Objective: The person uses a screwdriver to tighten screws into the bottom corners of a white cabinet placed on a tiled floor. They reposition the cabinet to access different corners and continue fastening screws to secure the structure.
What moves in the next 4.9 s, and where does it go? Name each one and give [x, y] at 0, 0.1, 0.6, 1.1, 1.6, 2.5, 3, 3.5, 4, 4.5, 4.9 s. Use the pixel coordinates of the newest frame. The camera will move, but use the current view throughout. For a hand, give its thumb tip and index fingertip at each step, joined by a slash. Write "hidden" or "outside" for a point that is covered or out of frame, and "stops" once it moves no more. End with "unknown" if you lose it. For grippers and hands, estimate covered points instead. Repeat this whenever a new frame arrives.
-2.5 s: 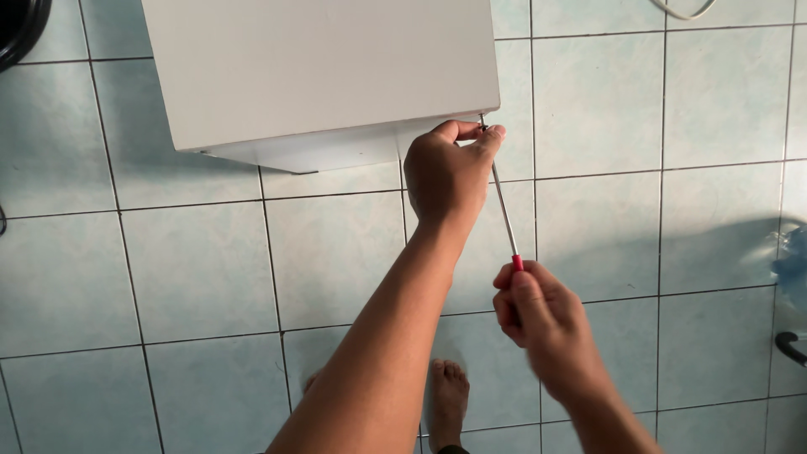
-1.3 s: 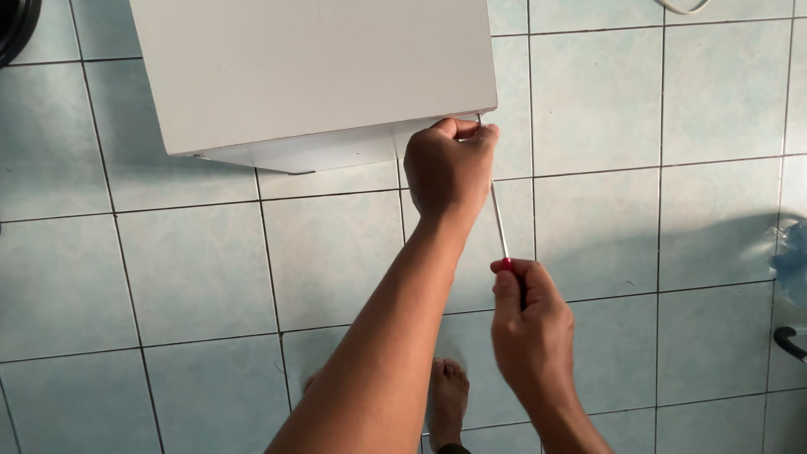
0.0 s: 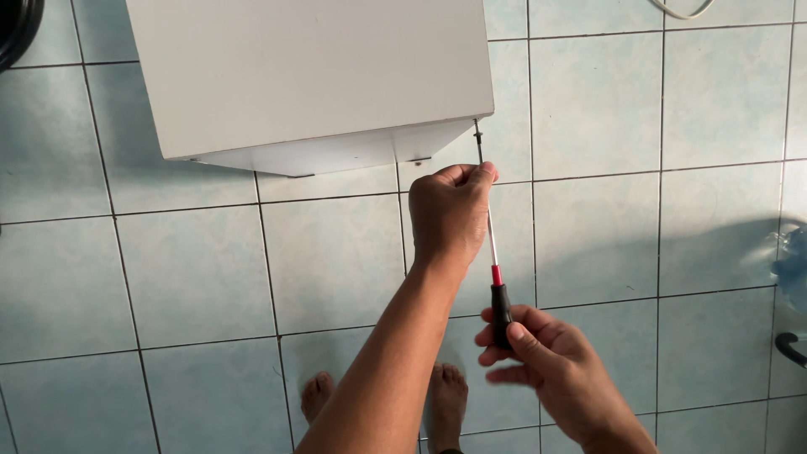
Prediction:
screwdriver with red and black handle: [493, 245] [491, 245] [485, 245] [489, 247] [485, 247] [500, 246] [510, 246] [493, 250] [505, 240] [494, 245] [493, 243]
left hand: [489, 166]/[495, 185] [488, 164]/[495, 181] [479, 133]/[475, 146] [486, 126]/[477, 151] [482, 128]/[471, 148] [470, 138]/[473, 143] [482, 120]/[482, 144] [474, 127]/[498, 136] [476, 135]/[475, 142] [473, 128]/[483, 136] [469, 133]/[478, 147]
right hand: [508, 324]/[483, 319] [499, 327]/[492, 321] [499, 329]/[481, 318] [502, 312]/[470, 309] [481, 308]/[471, 313] [520, 284]/[487, 299] [514, 272]/[513, 299] [501, 282]/[481, 292] [508, 270]/[514, 262] [492, 285]/[504, 294] [505, 277]/[477, 274]

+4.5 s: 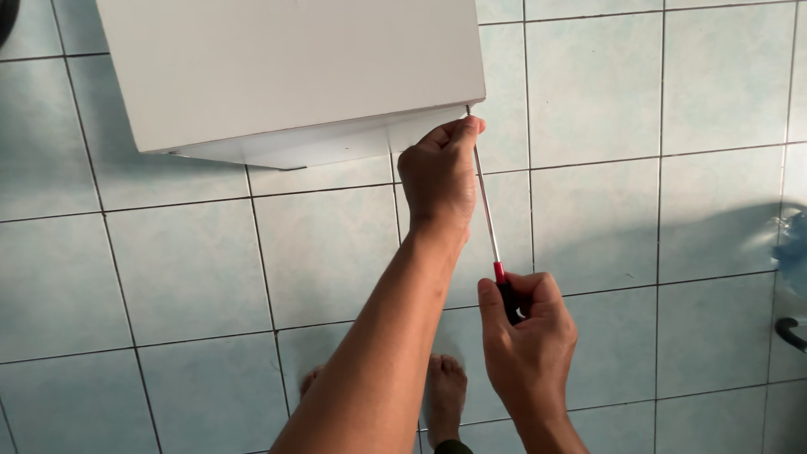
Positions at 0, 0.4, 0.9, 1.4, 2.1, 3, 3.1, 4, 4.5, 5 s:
screwdriver with red and black handle: [493, 240] [492, 238] [494, 238] [488, 237] [536, 235] [577, 242] [577, 241] [464, 260] [407, 293] [399, 290]
long metal screw: [468, 111] [471, 110] [470, 108] [467, 111] [467, 111] [465, 104] [467, 107] [344, 248] [276, 279] [253, 307]
left hand: [471, 117]/[482, 125] [467, 122]/[477, 137] [472, 120]/[485, 125] [477, 116]/[474, 137] [450, 111]/[473, 133] [466, 111]/[474, 125] [460, 111]/[483, 121] [350, 258]/[361, 263] [286, 287]/[288, 291] [225, 307]/[260, 293]
right hand: [490, 281]/[503, 290] [504, 274]/[475, 270] [483, 279]/[497, 277] [485, 282]/[485, 257] [500, 276]/[511, 292] [525, 263]/[529, 301] [526, 263]/[530, 301] [444, 292]/[438, 317] [399, 320]/[402, 340] [392, 315]/[401, 333]

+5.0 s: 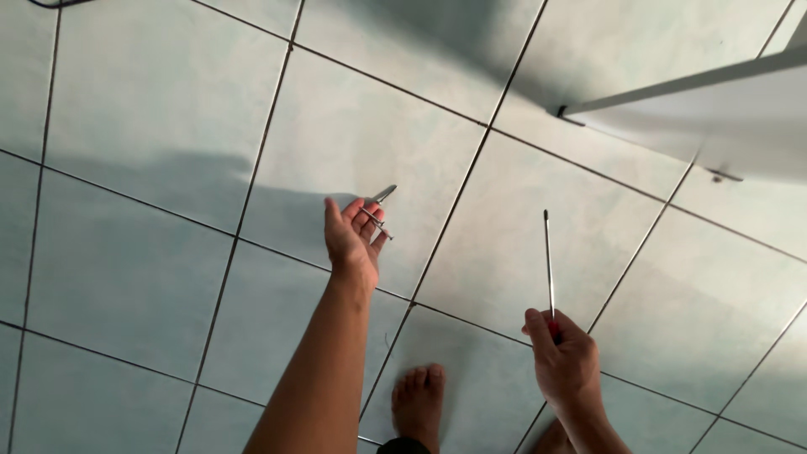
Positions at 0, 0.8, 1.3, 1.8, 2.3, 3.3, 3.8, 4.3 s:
screwdriver with red and black handle: [551, 288] [643, 291] [707, 269] [698, 259] [728, 282] [690, 280] [728, 304] [762, 343]
long metal screw: [376, 222] [411, 208] [530, 161] stops
left hand: [327, 201]/[363, 201] [439, 140]/[444, 132] outside outside/[760, 6] outside/[762, 20] outside/[756, 31] outside/[744, 51] outside/[753, 48]
right hand: [532, 312]/[527, 336] [614, 366]/[618, 320] [681, 341]/[666, 290] [673, 329]/[656, 286] [721, 350]/[672, 324] [681, 341]/[676, 283] [728, 372]/[692, 276] [778, 447]/[729, 293]

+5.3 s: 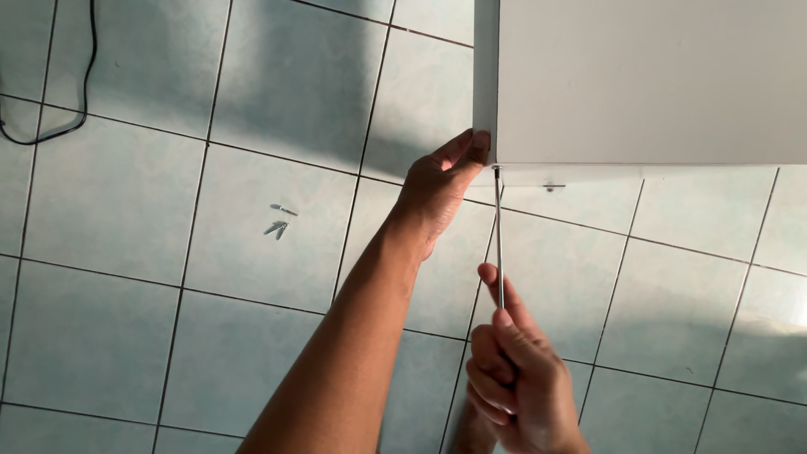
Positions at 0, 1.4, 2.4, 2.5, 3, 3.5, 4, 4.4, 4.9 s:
left hand: [488, 136]/[482, 133] [482, 140]/[470, 135] [449, 103]/[477, 112] [486, 116]/[487, 111] [518, 147]/[511, 147] stops
right hand: [493, 312]/[478, 271] [496, 308]/[510, 261] [484, 333]/[490, 294] [485, 334]/[479, 301] [504, 322]/[495, 299] [507, 322]/[474, 286] [512, 331]/[481, 280] [489, 326]/[495, 282] [491, 320]/[495, 279]

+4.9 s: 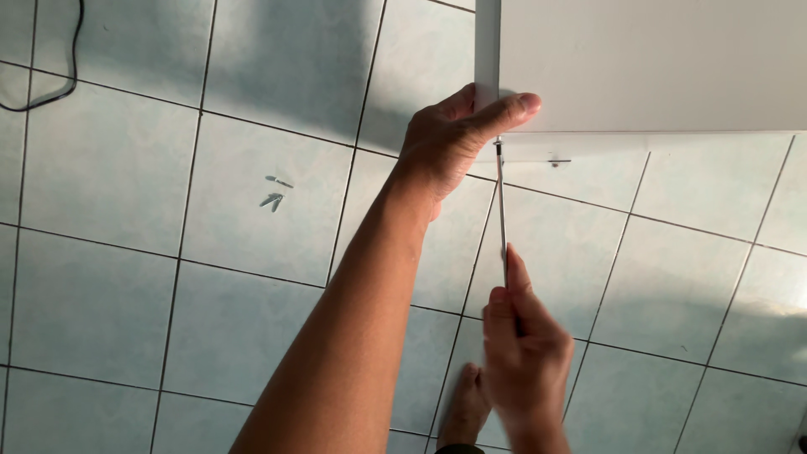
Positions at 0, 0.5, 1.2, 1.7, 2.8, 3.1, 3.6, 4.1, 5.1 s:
screwdriver with red and black handle: [504, 265] [502, 270] [500, 266] [500, 269] [491, 265] [497, 270] [488, 267] [488, 269] [494, 275]
left hand: [531, 110]/[522, 111] [530, 108]/[522, 111] [531, 112]/[521, 113] [530, 113]/[520, 114] [497, 184]/[491, 196] [502, 180]/[499, 200] [493, 180]/[495, 197] [489, 182]/[502, 192] [505, 155]/[502, 147]
right hand: [494, 297]/[500, 257] [503, 302]/[491, 250] [503, 295]/[492, 244] [509, 310]/[496, 243] [497, 306]/[470, 289] [514, 357]/[473, 349] [495, 359]/[468, 337] [478, 362]/[473, 349] [504, 369]/[476, 352]

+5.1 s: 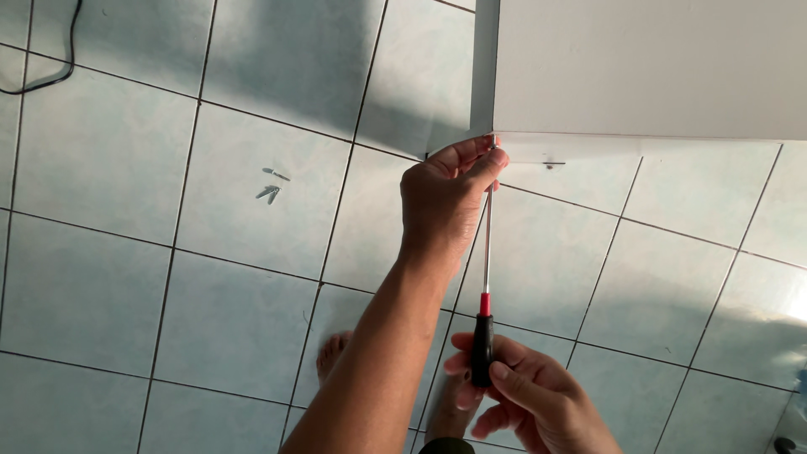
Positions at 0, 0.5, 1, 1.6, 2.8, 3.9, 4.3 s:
left hand: [503, 151]/[500, 144] [490, 155]/[511, 145] [485, 163]/[495, 151] [499, 167]/[494, 150] [496, 158]/[489, 163] [499, 157]/[492, 170] [495, 155]/[495, 167]
right hand: [493, 363]/[466, 346] [472, 365]/[466, 351] [463, 358]/[455, 352] [471, 360]/[457, 342] [476, 364]/[465, 338] [466, 364]/[470, 354] [457, 364]/[455, 361]

